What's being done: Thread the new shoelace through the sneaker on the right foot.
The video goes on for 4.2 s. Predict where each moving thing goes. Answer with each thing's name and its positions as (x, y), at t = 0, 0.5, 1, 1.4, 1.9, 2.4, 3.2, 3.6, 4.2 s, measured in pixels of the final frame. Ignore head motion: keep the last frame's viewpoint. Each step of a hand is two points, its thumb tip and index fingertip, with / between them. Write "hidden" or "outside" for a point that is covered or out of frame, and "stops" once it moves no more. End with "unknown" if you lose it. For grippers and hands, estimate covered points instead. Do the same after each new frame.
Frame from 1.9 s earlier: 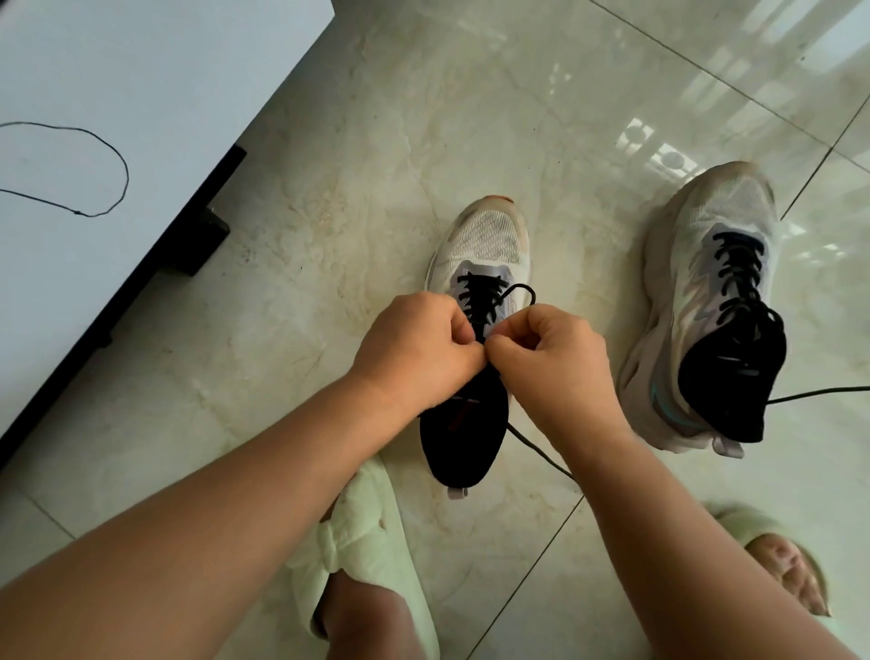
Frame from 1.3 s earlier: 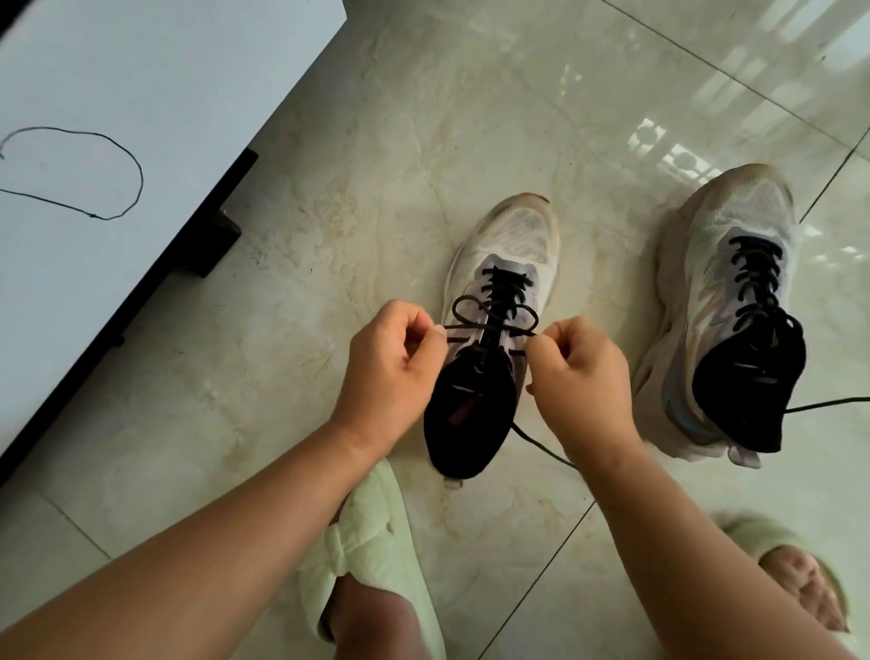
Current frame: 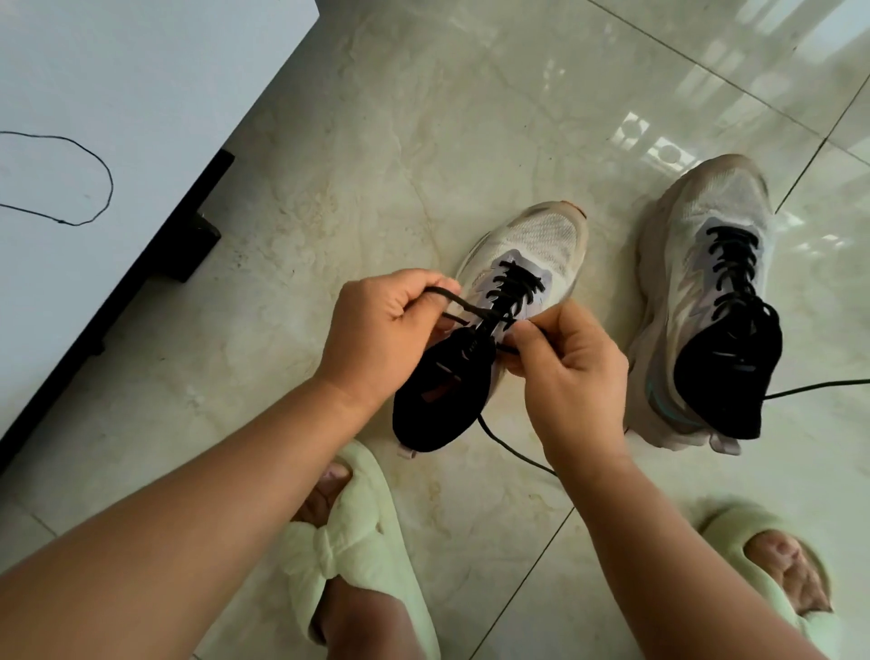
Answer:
white sneaker: (489, 321) (485, 329) (485, 319) (496, 307) (498, 309) (500, 310) (485, 299) stops
black shoelace: (500, 305) (485, 307) (489, 300) (502, 286) (505, 293) (506, 285) (488, 281) stops
left hand: (441, 290)/(459, 286) (444, 322)/(448, 292) (483, 341)/(473, 344) (475, 326)/(479, 311) (406, 297)/(414, 287) (465, 295)/(467, 274) (441, 281)/(437, 295) (452, 296)/(442, 275) (435, 321)/(403, 361)
right hand: (523, 325)/(523, 343) (521, 322)/(560, 304) (509, 342)/(511, 339) (496, 330)/(509, 329) (542, 319)/(558, 317) (530, 312)/(524, 318) (529, 302)/(522, 309) (532, 318)/(557, 287) (527, 349)/(538, 365)

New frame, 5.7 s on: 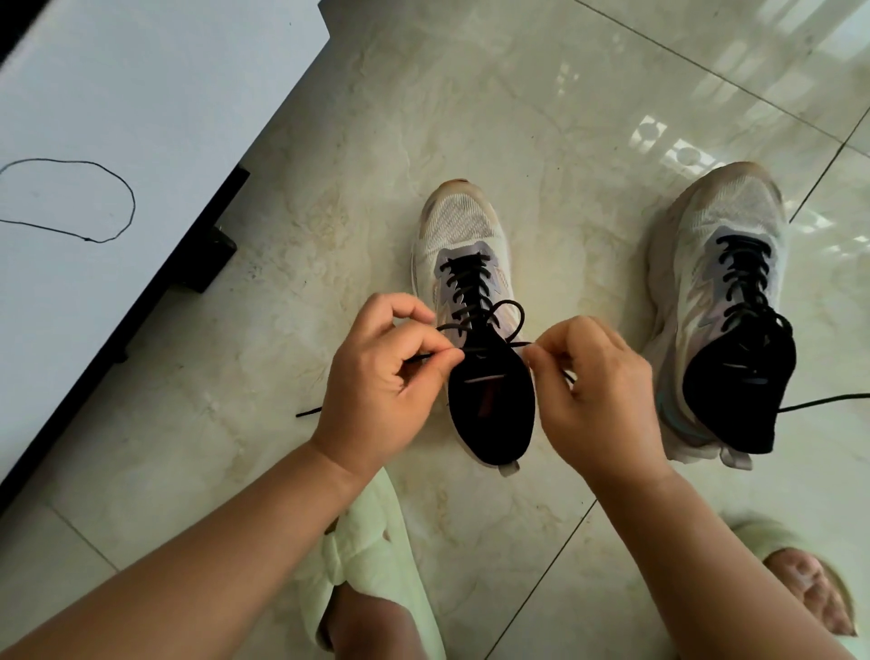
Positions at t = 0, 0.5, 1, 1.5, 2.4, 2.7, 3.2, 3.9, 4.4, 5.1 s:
black shoelace: (474, 308) (473, 308) (474, 306) (487, 290) (479, 296) (482, 301) stops
left hand: (452, 344)/(440, 354) (447, 350)/(440, 352) (431, 341)/(431, 359) (461, 314)/(480, 339) (439, 335)/(437, 332) (432, 380)/(443, 368) (442, 385)/(448, 379) (449, 398)/(444, 405) (388, 384)/(374, 371) (424, 361)/(437, 337)
right hand: (535, 347)/(546, 360) (508, 364)/(517, 308) (539, 347)/(526, 364) (493, 328)/(489, 338) (462, 347)/(448, 362) (453, 382)/(448, 380) (466, 398)/(457, 405) (463, 399)/(459, 392) (448, 427)/(432, 408) (455, 417)/(420, 415)

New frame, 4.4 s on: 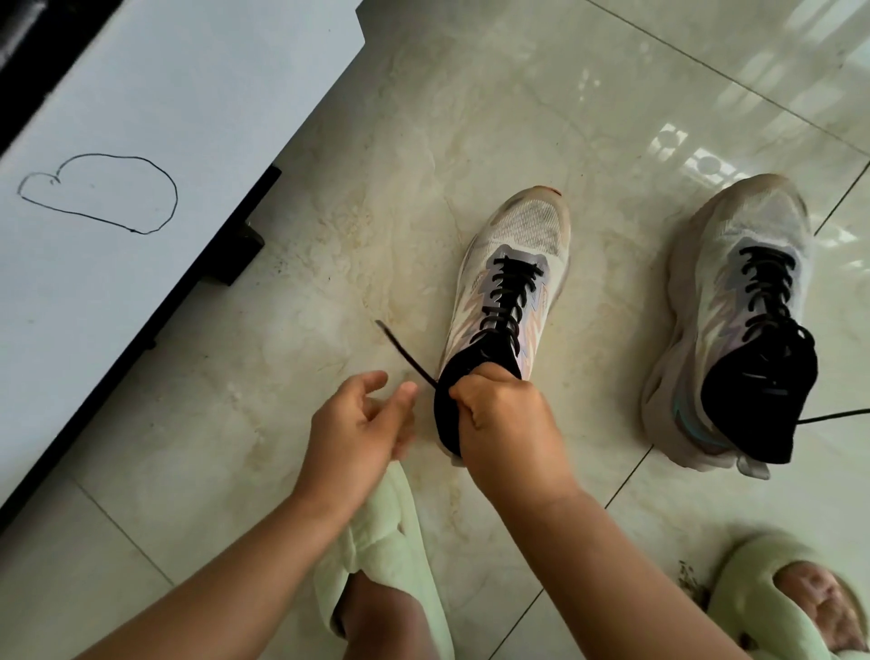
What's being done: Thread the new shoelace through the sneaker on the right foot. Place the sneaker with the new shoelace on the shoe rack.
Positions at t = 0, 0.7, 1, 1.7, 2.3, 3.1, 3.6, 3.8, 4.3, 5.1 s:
white sneaker: (500, 320) (500, 318) (502, 322) (503, 322) (502, 320) (636, 277) (650, 282) (659, 280) (667, 263) hidden
white sneaker: (738, 324) (738, 324) (738, 324) (738, 324) (738, 324) (783, 307) (786, 293) (790, 290) (794, 261) hidden
black shoelace: (504, 310) (505, 309) (505, 310) (507, 307) (508, 304) (645, 250) (662, 255) (671, 253) (682, 237) hidden
left hand: (410, 380)/(396, 367) (450, 358)/(462, 335) (467, 393)/(467, 388) (466, 404)/(459, 382) (479, 400)/(480, 396) (614, 351)/(619, 333) (630, 366)/(636, 343) (633, 343)/(641, 321) (670, 314)/(686, 270) unknown
right hand: (466, 425)/(451, 406) (475, 415)/(440, 411) (526, 395)/(508, 385) (487, 381)/(536, 370) (533, 387)/(551, 376) (710, 371)/(732, 383) (676, 341)/(736, 369) (701, 345)/(742, 377) (712, 333)/(740, 363) unknown

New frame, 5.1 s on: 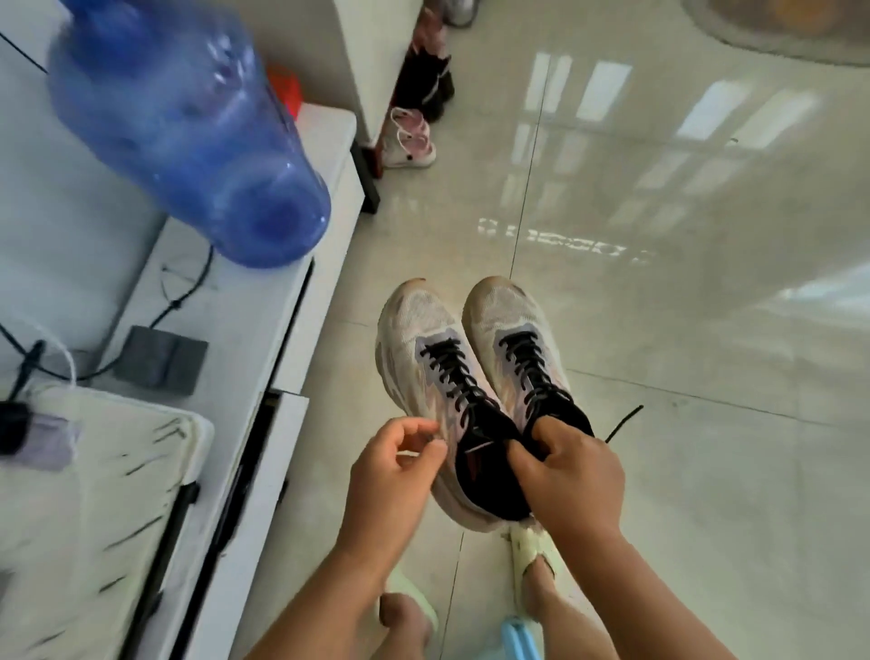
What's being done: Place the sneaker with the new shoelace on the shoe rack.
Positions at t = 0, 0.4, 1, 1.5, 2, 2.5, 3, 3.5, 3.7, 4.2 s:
white sneaker: (451, 403) (752, 181) outside outside outside outside outside outside outside outside
white sneaker: (525, 374) outside outside outside outside outside outside outside outside outside
black shoelace: (457, 376) (810, 57) outside outside outside outside outside outside outside outside
left hand: (443, 441)/(442, 431) (699, 249)/(724, 223) outside outside outside outside outside outside outside outside
right hand: (510, 444)/(542, 466) (859, 284)/outside outside outside outside outside outside outside outside outside

